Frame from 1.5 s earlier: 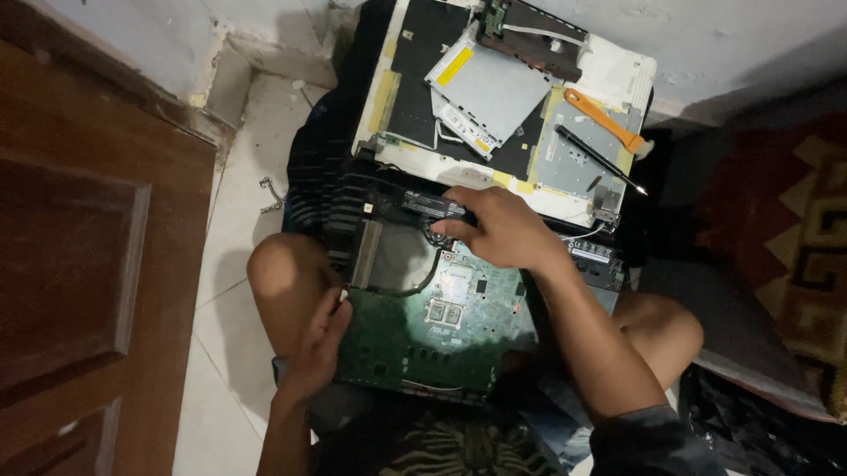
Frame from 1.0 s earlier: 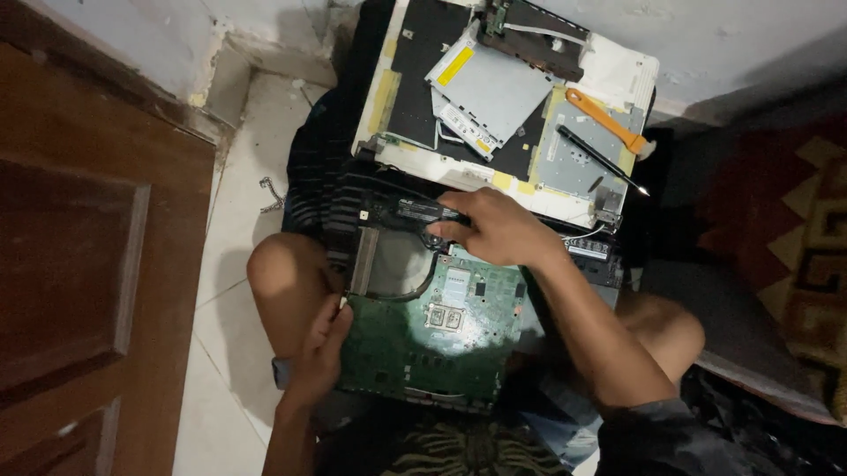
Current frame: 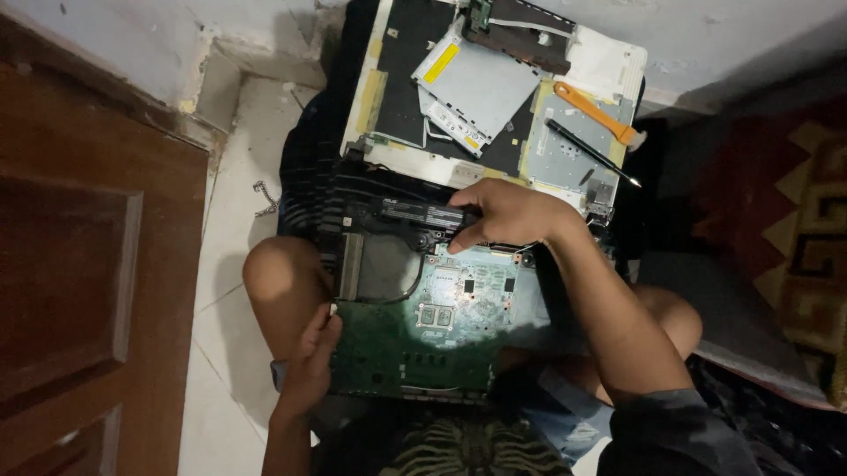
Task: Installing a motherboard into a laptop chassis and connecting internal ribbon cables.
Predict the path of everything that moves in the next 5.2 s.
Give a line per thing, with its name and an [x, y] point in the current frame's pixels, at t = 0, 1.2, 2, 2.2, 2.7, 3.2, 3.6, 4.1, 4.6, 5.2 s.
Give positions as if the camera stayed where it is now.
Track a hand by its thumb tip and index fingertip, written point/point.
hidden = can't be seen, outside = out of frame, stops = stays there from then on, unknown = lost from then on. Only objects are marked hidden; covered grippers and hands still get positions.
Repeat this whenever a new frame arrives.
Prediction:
green ASUS motherboard: [425, 324] [424, 317] [416, 309] [419, 309] [419, 310] [423, 310] [420, 313] [421, 314] [424, 316] [430, 316]
black laptop chassis: [466, 284] [466, 277] [461, 277] [466, 280] [482, 294] stops
left hand: [336, 319]/[339, 297] [335, 312]/[340, 289] [329, 335]/[327, 315] [332, 334]/[318, 306] [324, 335]/[315, 308] [321, 333]/[320, 314] [321, 331]/[316, 312] [319, 327]/[316, 310] [320, 330]/[321, 317] [327, 332]/[326, 305]
right hand: [450, 252]/[443, 226] [451, 240]/[445, 229] [455, 325]/[479, 280] [491, 367]/[509, 347] [476, 367]/[486, 371] [486, 368]/[494, 375] [479, 374]/[491, 399] [483, 378]/[498, 404] [473, 394]/[505, 403] [492, 403]/[504, 387]

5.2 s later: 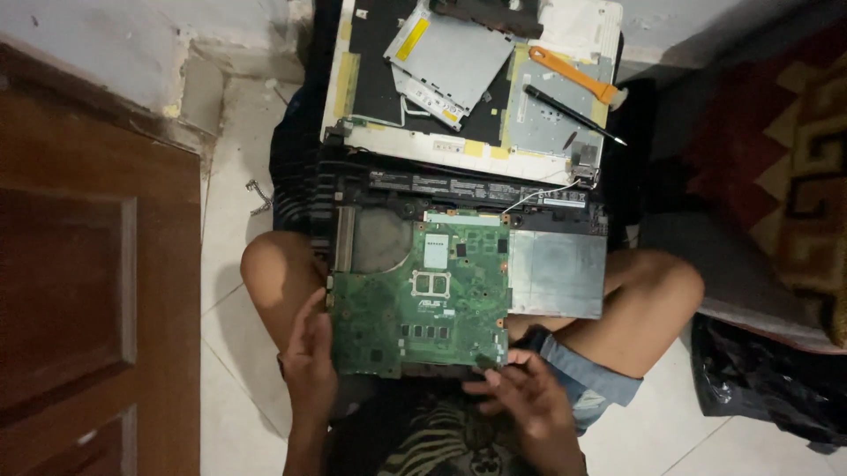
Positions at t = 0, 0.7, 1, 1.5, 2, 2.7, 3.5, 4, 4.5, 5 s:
black laptop chassis: [464, 263] [464, 263] [464, 263] [464, 263] [464, 263] [464, 263] [464, 263] [455, 253] [451, 248] [451, 248]
left hand: [320, 317]/[319, 292] [310, 330]/[320, 294] [328, 307]/[320, 275] [323, 322]/[318, 298] [326, 317]/[321, 297] [323, 311]/[323, 296] [330, 319]/[324, 294] [307, 333]/[313, 302] [328, 317]/[345, 294] [331, 320]/[340, 302]
right hand: [491, 376]/[502, 360] [488, 349]/[497, 356] [491, 351]/[493, 354] [491, 351]/[495, 357] [488, 359]/[498, 351] [452, 375]/[444, 306] [431, 378]/[447, 324] [425, 368]/[447, 310] [467, 185]/[435, 156] [482, 191]/[445, 158]

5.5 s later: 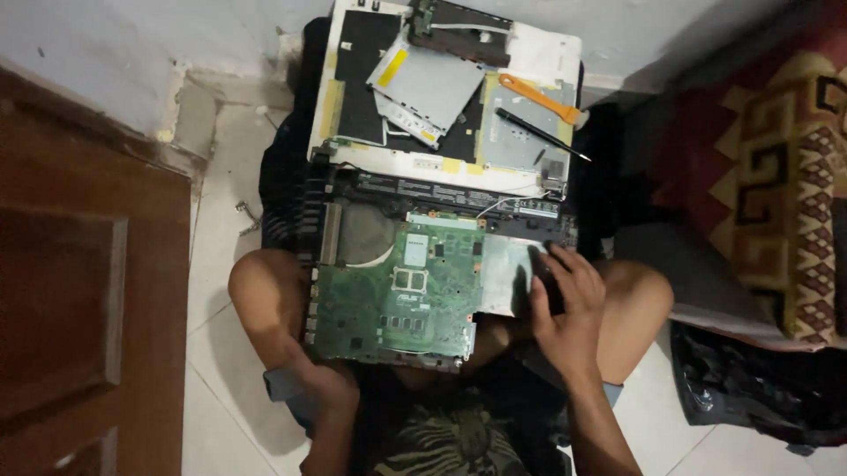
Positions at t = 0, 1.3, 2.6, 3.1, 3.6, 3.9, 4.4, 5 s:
left hand: [279, 341]/[291, 306] [352, 362]/[307, 311] [312, 354]/[308, 330] [310, 277]/[316, 272] [317, 267]/[327, 290] [313, 272]/[325, 288] [358, 351]/[307, 295] [346, 351]/[300, 307]
right hand: [539, 280]/[543, 258] [463, 377]/[478, 294] [470, 368]/[478, 308] [467, 366]/[472, 307] [465, 365]/[470, 296] [465, 364]/[471, 294] [467, 369]/[476, 302] [464, 373]/[475, 309]

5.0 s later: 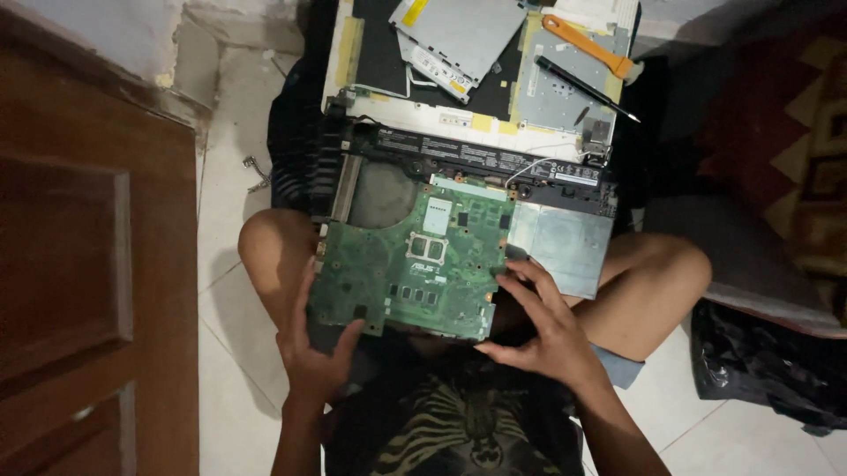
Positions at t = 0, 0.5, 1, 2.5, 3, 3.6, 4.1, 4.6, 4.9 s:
green ASUS motherboard: [417, 258] [417, 256] [420, 257] [421, 260] [421, 257] [421, 257] [422, 255] [417, 249] [415, 241]
left hand: [358, 319]/[310, 271] [359, 313]/[310, 266] [364, 315]/[319, 270] [363, 308]/[317, 269] [370, 298]/[334, 266] [352, 298]/[334, 270] [374, 304]/[341, 268] [337, 316]/[283, 250] [322, 291]/[268, 238]
right hand: [480, 344]/[496, 279] [481, 343]/[498, 278] [485, 340]/[501, 285] [486, 339]/[502, 282] [484, 338]/[499, 267] [488, 342]/[506, 272] [490, 341]/[514, 271] [499, 333]/[529, 257] [514, 316]/[539, 242]

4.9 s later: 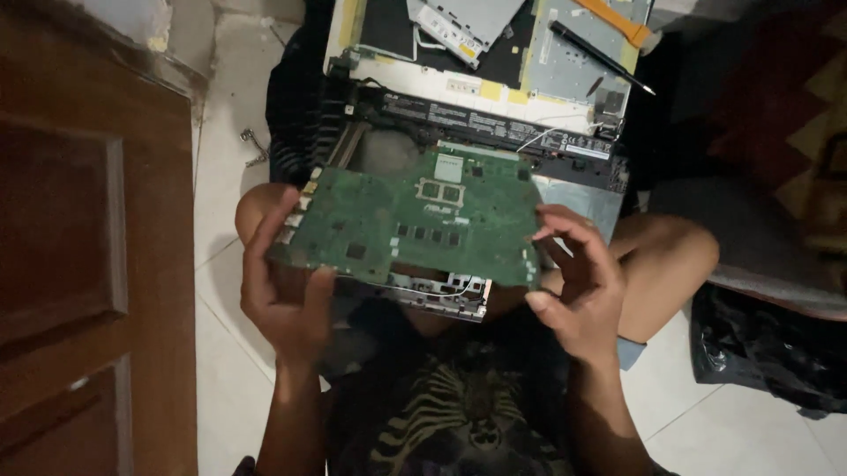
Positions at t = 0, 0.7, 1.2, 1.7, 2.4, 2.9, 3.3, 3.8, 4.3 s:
green ASUS motherboard: [423, 213] [428, 186] [430, 186] [432, 190] [425, 243] [423, 239] stops
left hand: [328, 262]/[272, 206] [437, 255]/[409, 213] [456, 204]/[447, 199] [453, 219]/[445, 219] [283, 282]/[305, 264] [328, 277]/[316, 249] [330, 272]/[319, 248] [319, 226]/[324, 211] [317, 229]/[321, 216]
right hand: [524, 293]/[550, 218] [581, 220]/[571, 185] [587, 211]/[572, 177] [593, 216]/[575, 176] [513, 329]/[529, 254] [486, 325]/[509, 269] [489, 321]/[511, 260] [484, 316]/[514, 252] [520, 265]/[541, 208]

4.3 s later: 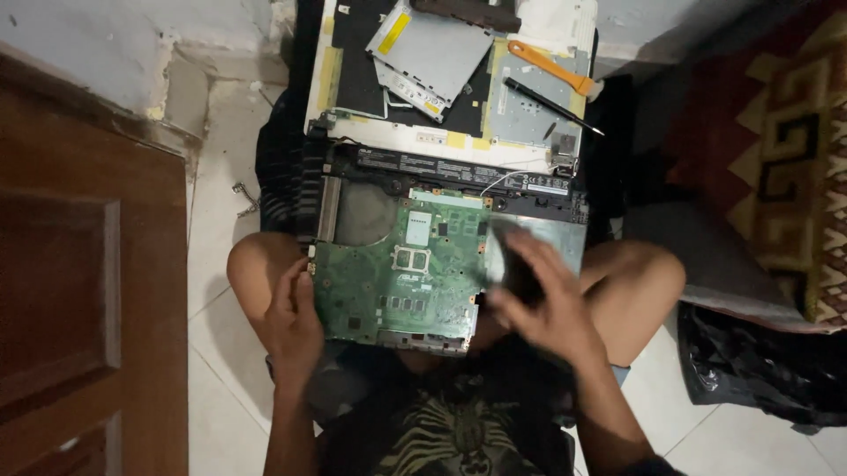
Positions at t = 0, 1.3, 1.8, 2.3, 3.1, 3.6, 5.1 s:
thin white cable: [512, 173] [502, 195] [498, 197] [502, 192] [497, 197] [497, 197] [516, 192]
left hand: [300, 269]/[306, 257] [484, 279]/[447, 216] [485, 279]/[456, 221] [484, 277]/[456, 221] [485, 277]/[455, 220] [486, 274]/[456, 223] [494, 231]/[488, 200]
right hand: [493, 293]/[506, 239] [512, 197]/[501, 195] [502, 194]/[495, 195] [516, 203]/[498, 198] [514, 218]/[493, 200] [506, 218]/[495, 199] [506, 212]/[512, 197]

